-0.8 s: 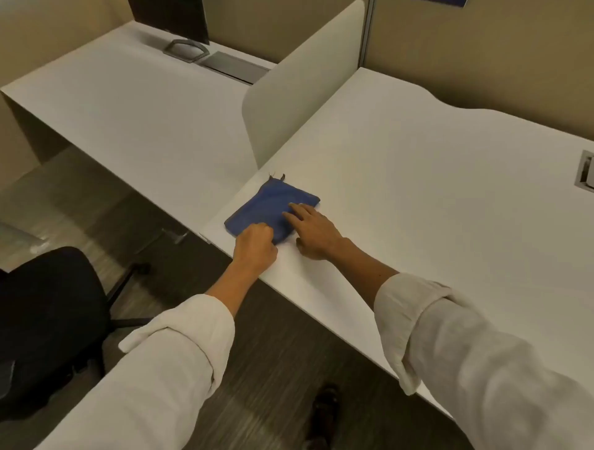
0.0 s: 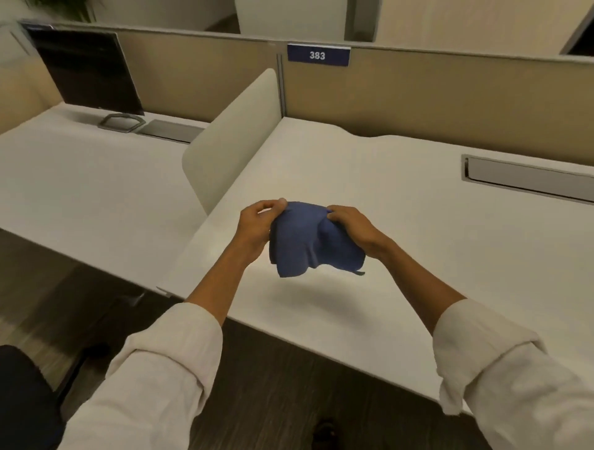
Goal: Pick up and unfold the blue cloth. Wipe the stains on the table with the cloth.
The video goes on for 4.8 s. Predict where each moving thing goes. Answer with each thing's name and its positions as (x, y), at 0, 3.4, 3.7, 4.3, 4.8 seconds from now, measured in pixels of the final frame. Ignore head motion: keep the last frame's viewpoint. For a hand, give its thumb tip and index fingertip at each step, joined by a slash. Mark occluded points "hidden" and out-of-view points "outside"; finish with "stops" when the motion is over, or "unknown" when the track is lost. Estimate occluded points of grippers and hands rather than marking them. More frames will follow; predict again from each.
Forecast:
blue cloth: (311, 238) hidden hidden outside outside
left hand: (284, 203)/(286, 204) outside outside outside outside

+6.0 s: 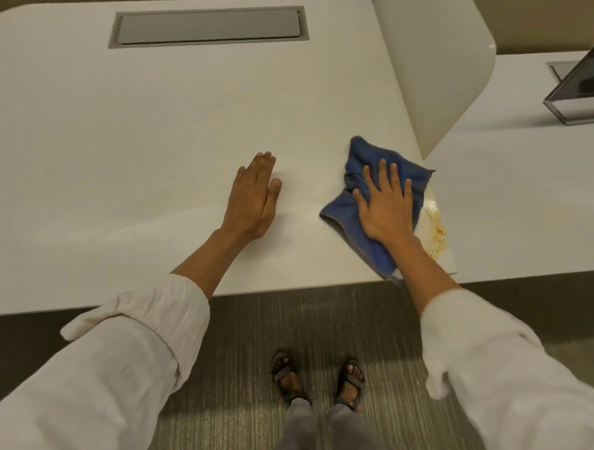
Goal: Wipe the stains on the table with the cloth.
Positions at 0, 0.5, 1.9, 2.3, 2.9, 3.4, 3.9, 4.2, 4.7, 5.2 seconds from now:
blue cloth: (373, 199) (321, 244) (405, 201) (377, 150) (311, 230) (423, 222) (400, 168) (392, 135) (382, 100) (356, 69)
left hand: (273, 180)/(271, 159) (274, 180)/(272, 160) (334, 151)/(324, 136) (306, 145)/(298, 131) (287, 154)/(282, 140) (322, 164)/(322, 150) (356, 132)/(350, 119) (354, 107)/(347, 96) (345, 88)/(337, 79) (335, 79)/(328, 69)
right hand: (360, 190)/(371, 166) (319, 254)/(324, 224) (389, 190)/(391, 164) (361, 138)/(361, 117) (294, 234)/(280, 217) (442, 194)/(426, 205) (381, 171)/(394, 146) (373, 140)/(389, 119) (365, 99)/(381, 82) (343, 68)/(349, 51)

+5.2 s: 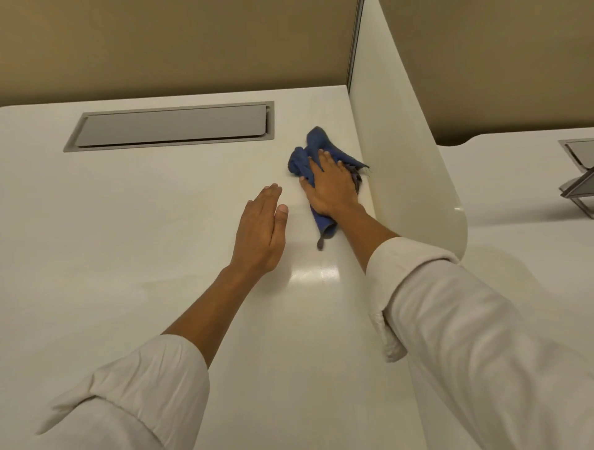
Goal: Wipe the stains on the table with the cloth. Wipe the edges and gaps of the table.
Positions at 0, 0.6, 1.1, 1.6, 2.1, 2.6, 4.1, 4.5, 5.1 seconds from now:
blue cloth: (322, 174) (272, 321) (352, 331) (341, 214) (342, 184) (353, 246) outside outside outside
left hand: (280, 207)/(277, 189) (278, 237)/(279, 216) (274, 287)/(277, 261) (279, 240)/(280, 219) (283, 244)/(280, 223) (287, 283)/(280, 254) outside outside outside
right hand: (305, 176)/(314, 154) (244, 340)/(238, 316) (336, 337)/(341, 297) (324, 219)/(332, 191) (326, 193)/(342, 169) (337, 251)/(352, 224) outside unknown

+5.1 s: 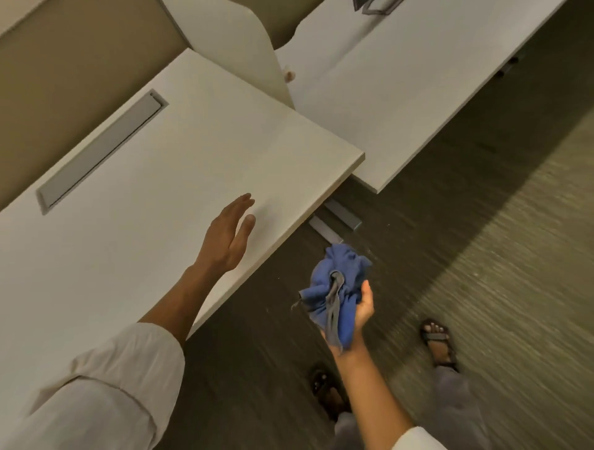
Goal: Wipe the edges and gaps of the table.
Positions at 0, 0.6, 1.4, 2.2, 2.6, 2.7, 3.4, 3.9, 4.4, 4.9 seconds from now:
blue cloth: (336, 290) (240, 285) (296, 221) (366, 181) (295, 223) (316, 199) (407, 141) (412, 149) (383, 143) (344, 153)
left hand: (254, 216)/(256, 200) (254, 208)/(264, 196) (283, 160)/(292, 151) (311, 140)/(319, 132) (302, 149)/(312, 140) (300, 150)/(313, 140) (313, 105)/(302, 104) (319, 106)/(301, 109) (318, 112)/(300, 114) (287, 121)/(273, 115)
right hand: (344, 285)/(330, 276) (249, 273)/(260, 269) (288, 215)/(314, 206) (377, 185)/(372, 182) (282, 216)/(310, 210) (302, 197)/(330, 191) (418, 125)/(397, 128) (416, 130)/(405, 135) (376, 135)/(374, 141) (340, 140)/(330, 138)

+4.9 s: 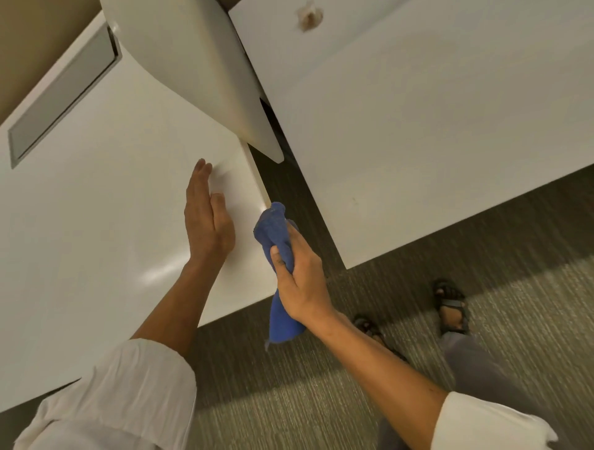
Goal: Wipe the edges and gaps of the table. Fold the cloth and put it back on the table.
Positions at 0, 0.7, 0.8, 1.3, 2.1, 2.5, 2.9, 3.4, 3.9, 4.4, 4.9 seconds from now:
blue cloth: (278, 264) (248, 192) (241, 185) (264, 233) (250, 188) (284, 267) (332, 337) (260, 302) (163, 409) (111, 363) (30, 377)
left hand: (214, 191)/(206, 165) (197, 188)/(188, 155) (189, 194)/(181, 160) (182, 211)/(173, 176) (190, 209)/(186, 175) (216, 234)/(214, 200) (221, 250)/(223, 220) (179, 288)/(194, 271) (71, 386)/(91, 375) (38, 374)/(67, 350) outside
right hand: (274, 249)/(277, 223) (233, 155)/(243, 162) (230, 146)/(238, 160) (254, 208)/(268, 224) (238, 150)/(249, 167) (270, 239)/(280, 251) (341, 297)/(332, 319) (251, 296)/(261, 289) (164, 365)/(149, 367) (79, 333)/(106, 327) (12, 376)/(21, 328)

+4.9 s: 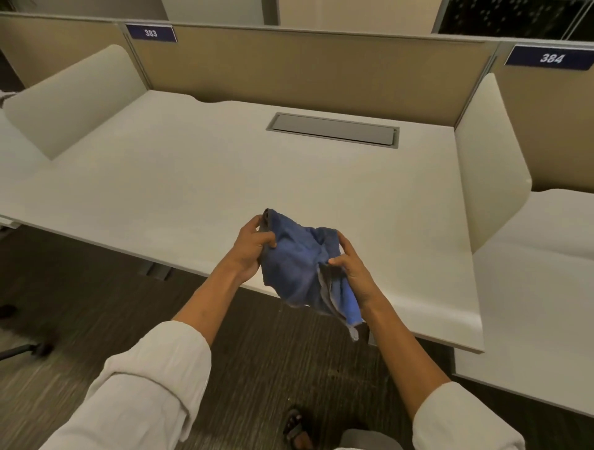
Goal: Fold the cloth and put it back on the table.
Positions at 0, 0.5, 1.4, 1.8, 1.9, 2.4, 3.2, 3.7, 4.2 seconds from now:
blue cloth: (304, 264) (291, 261) (313, 236) (318, 235) (318, 235) (306, 256) (266, 250) (249, 222) (255, 219)
left hand: (275, 246)/(280, 225) (265, 227)/(247, 216) (246, 218)/(244, 216) (233, 213)/(236, 212) (238, 213)/(236, 211) (282, 212)/(276, 200) (247, 209)/(258, 200) (202, 218)/(199, 197) (222, 217)/(222, 211)
right hand: (321, 259)/(324, 235) (318, 247)/(318, 231) (377, 206)/(369, 199) (391, 189)/(383, 181) (393, 190)/(385, 183) (315, 199)/(312, 187) (291, 213)/(267, 199) (276, 189)/(265, 178) (262, 179)/(247, 183)

